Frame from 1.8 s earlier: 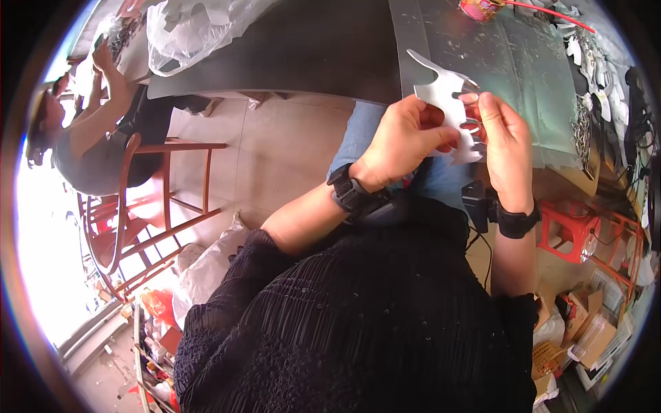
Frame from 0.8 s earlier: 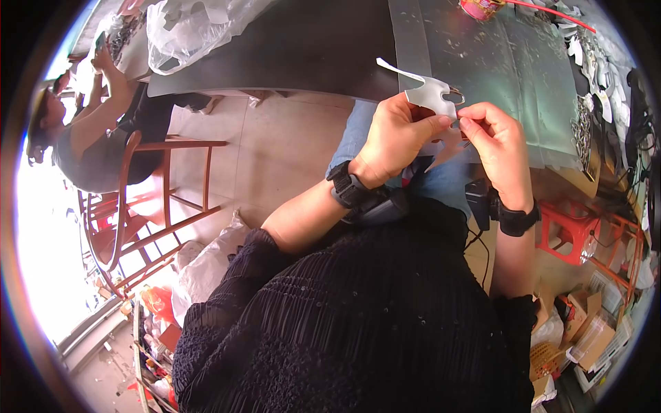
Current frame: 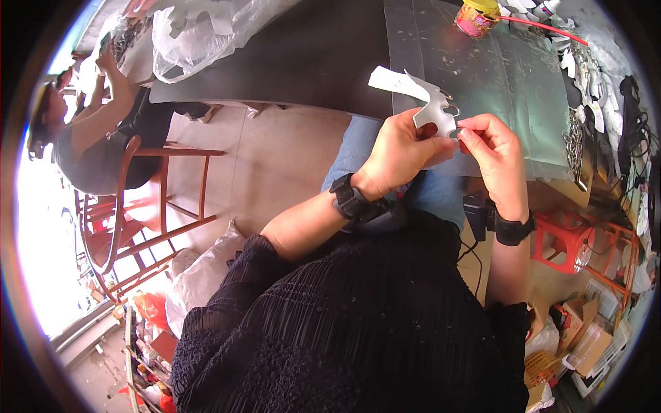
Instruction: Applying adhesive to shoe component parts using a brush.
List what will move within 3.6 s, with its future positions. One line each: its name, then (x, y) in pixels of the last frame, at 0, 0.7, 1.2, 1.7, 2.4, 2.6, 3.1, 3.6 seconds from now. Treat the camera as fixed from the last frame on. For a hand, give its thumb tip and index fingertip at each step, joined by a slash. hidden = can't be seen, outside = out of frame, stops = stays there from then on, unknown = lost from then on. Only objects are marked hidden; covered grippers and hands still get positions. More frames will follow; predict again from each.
white shoe piece with metal rings: (436, 109) (443, 114) (440, 112) (437, 117) (425, 107) (427, 100) (439, 110) (615, 131)
left hand: (449, 145)/(451, 125) (443, 116)/(449, 116) (448, 129)/(449, 115) (449, 145)/(445, 126) (448, 122)/(440, 110) (449, 115)/(439, 102) (450, 147)/(445, 134) (418, 127)/(421, 112)
right hand: (463, 131)/(460, 126) (476, 123)/(469, 117) (472, 124)/(468, 124) (469, 136)/(467, 135) (468, 130)/(463, 113) (453, 134)/(450, 121) (469, 150)/(463, 133) (637, 140)/(632, 125)

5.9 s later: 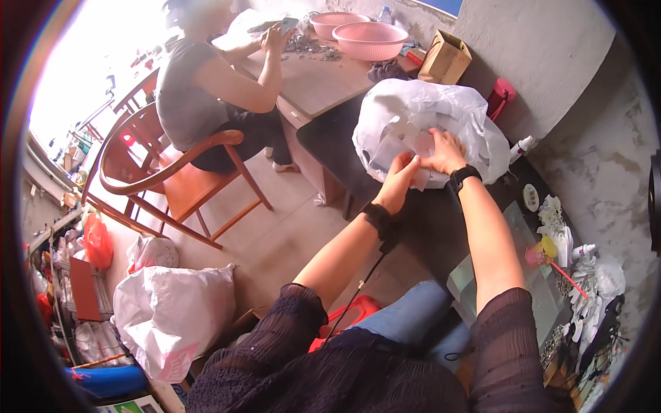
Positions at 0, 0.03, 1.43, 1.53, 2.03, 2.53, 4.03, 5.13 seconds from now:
white notched shoe piece: hidden hidden (518, 277) (509, 276) (496, 266) (507, 275) (524, 277) (524, 277)
white notched shoe piece: hidden hidden (492, 284) (495, 285) (489, 288) (491, 294) (495, 286) (512, 286)
left hand: (417, 154)/(414, 151) (416, 153)/(415, 151) (484, 269)/(500, 251) (475, 276)/(497, 258) (452, 306)/(471, 290) (451, 310)/(471, 296) (457, 297)/(469, 286) (452, 300)/(475, 282)
right hand: (420, 159)/(434, 132) (421, 158)/(434, 132) (503, 298)/(498, 293) (498, 308)/(493, 302) (509, 285)/(516, 275) (521, 303)/(531, 292) (515, 310)/(517, 298) (508, 311)/(517, 296)

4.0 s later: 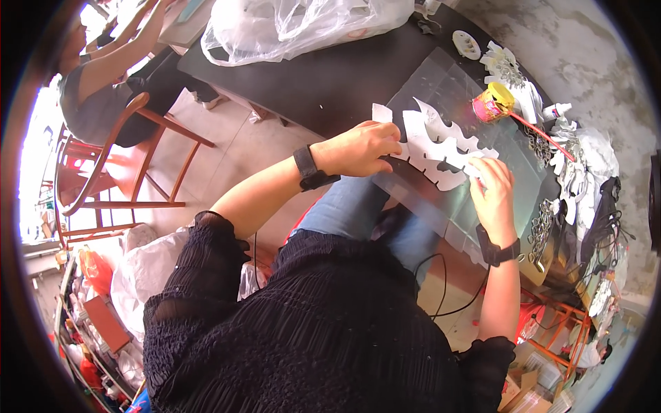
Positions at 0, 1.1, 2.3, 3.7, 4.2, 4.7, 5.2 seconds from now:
white notched shoe piece: (434, 149) (459, 146) stops
white notched shoe piece: hidden hidden hidden hidden (378, 103) (426, 200) (433, 206)
left hand: (387, 170)/(398, 154) (384, 175)/(409, 148) (284, 14)/outside (288, 22)/(292, 15) (334, 119)/(361, 101) (398, 188)/(409, 180) (408, 180)/(408, 179)
right hand: (474, 179)/(471, 163) (469, 182)/(475, 162) (477, 204)/(481, 191) (468, 225)/(470, 216) (457, 209)/(469, 173) (462, 225)/(459, 221) (474, 235)/(470, 229)

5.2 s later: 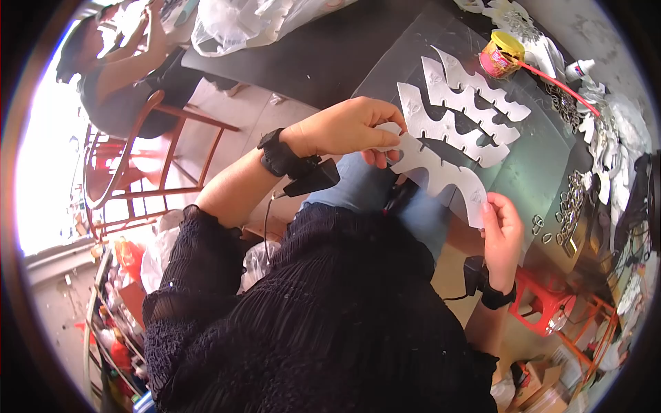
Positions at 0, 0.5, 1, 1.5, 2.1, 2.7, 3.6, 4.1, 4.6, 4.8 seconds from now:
white notched shoe piece: (477, 85) (477, 85) (477, 85) (483, 89) (479, 83) (492, 90) (461, 76) (486, 70) (485, 88) (485, 88)
white notched shoe piece: (466, 103) (466, 103) (466, 103) (466, 103) (469, 112) (487, 104) (435, 95) (478, 85) (476, 96) (476, 96)
white notched shoe piece: (438, 171) (475, 202) (462, 182) (446, 166) stops
left hand: (397, 140)/(400, 140) (430, 174)/(433, 170) (402, 148)/(418, 131) (422, 78)/(466, 73) (433, 73)/(461, 72) (472, 97)/(477, 79) (385, 43)/(405, 32) (420, 44)/(422, 31) (405, 129)/(424, 110) (408, 127)/(422, 109)
right hand: (487, 204)/(484, 198) (513, 227)/(510, 218) (506, 211)/(508, 203) (509, 202)/(517, 188) (493, 182)/(500, 176) (501, 121)/(474, 123) (491, 113)/(493, 74) (524, 104)/(535, 85) (492, 171)/(493, 146) (494, 167)/(494, 151)

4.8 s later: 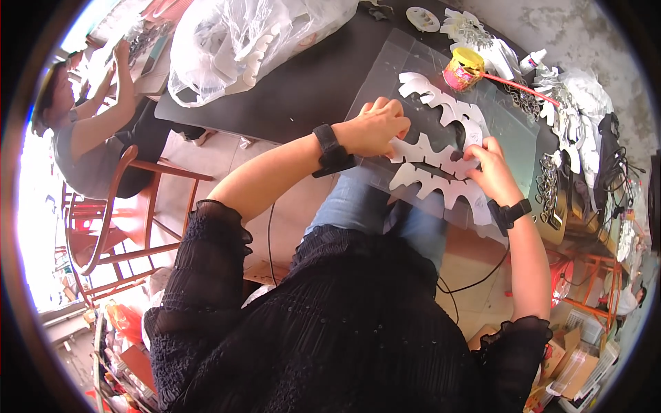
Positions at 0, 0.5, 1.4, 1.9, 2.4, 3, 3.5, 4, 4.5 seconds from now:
white notched shoe piece: (454, 103) (454, 103) (519, 125) (452, 117) (452, 117) (452, 117) (452, 117) (452, 117) hidden
white notched shoe piece: (429, 153) (441, 143) (448, 135) (433, 134) (441, 171) stops
white notched shoe piece: (442, 186) (442, 186) (442, 186) (442, 186) (448, 194) (445, 172) (449, 149) (447, 145) (453, 130)
left hand: (390, 153)/(401, 135) (417, 142)/(433, 126) (420, 125)/(420, 114) (396, 130)/(395, 114) (400, 204)/(413, 188) (402, 174)/(418, 138) (405, 161)/(420, 141) (419, 138)/(431, 134) (417, 128)/(421, 118)
right hand: (472, 173)/(470, 158) (455, 151)/(455, 121) (543, 143)/(540, 136) (491, 148)/(485, 146) (478, 210)/(484, 188) (484, 175)/(500, 146) (471, 191)/(478, 167) (462, 161)/(471, 136) (485, 143)/(490, 138)

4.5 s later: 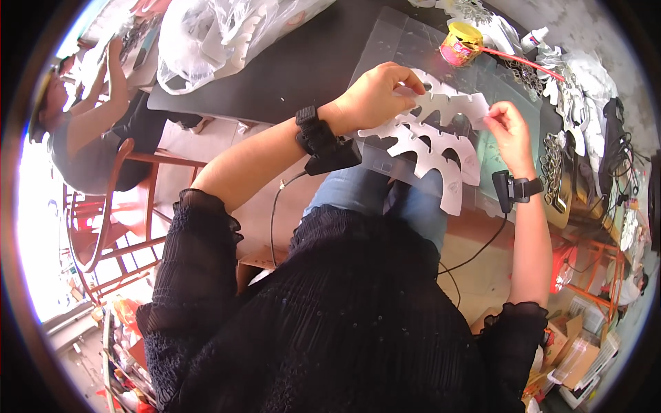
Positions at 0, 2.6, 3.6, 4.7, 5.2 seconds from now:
red-handled glue brush: (524, 62) (524, 62) (516, 66) (522, 62) (537, 67)
left hand: (412, 102)/(416, 92) (417, 129)/(415, 100) (457, 78)/(437, 14) (458, 74)/(439, 25) (459, 75)/(441, 27)
right hand: (485, 119)/(490, 114) (502, 153)/(502, 137) (523, 62)/(513, 65) (548, 51)/(526, 61) (575, 64)/(554, 70)

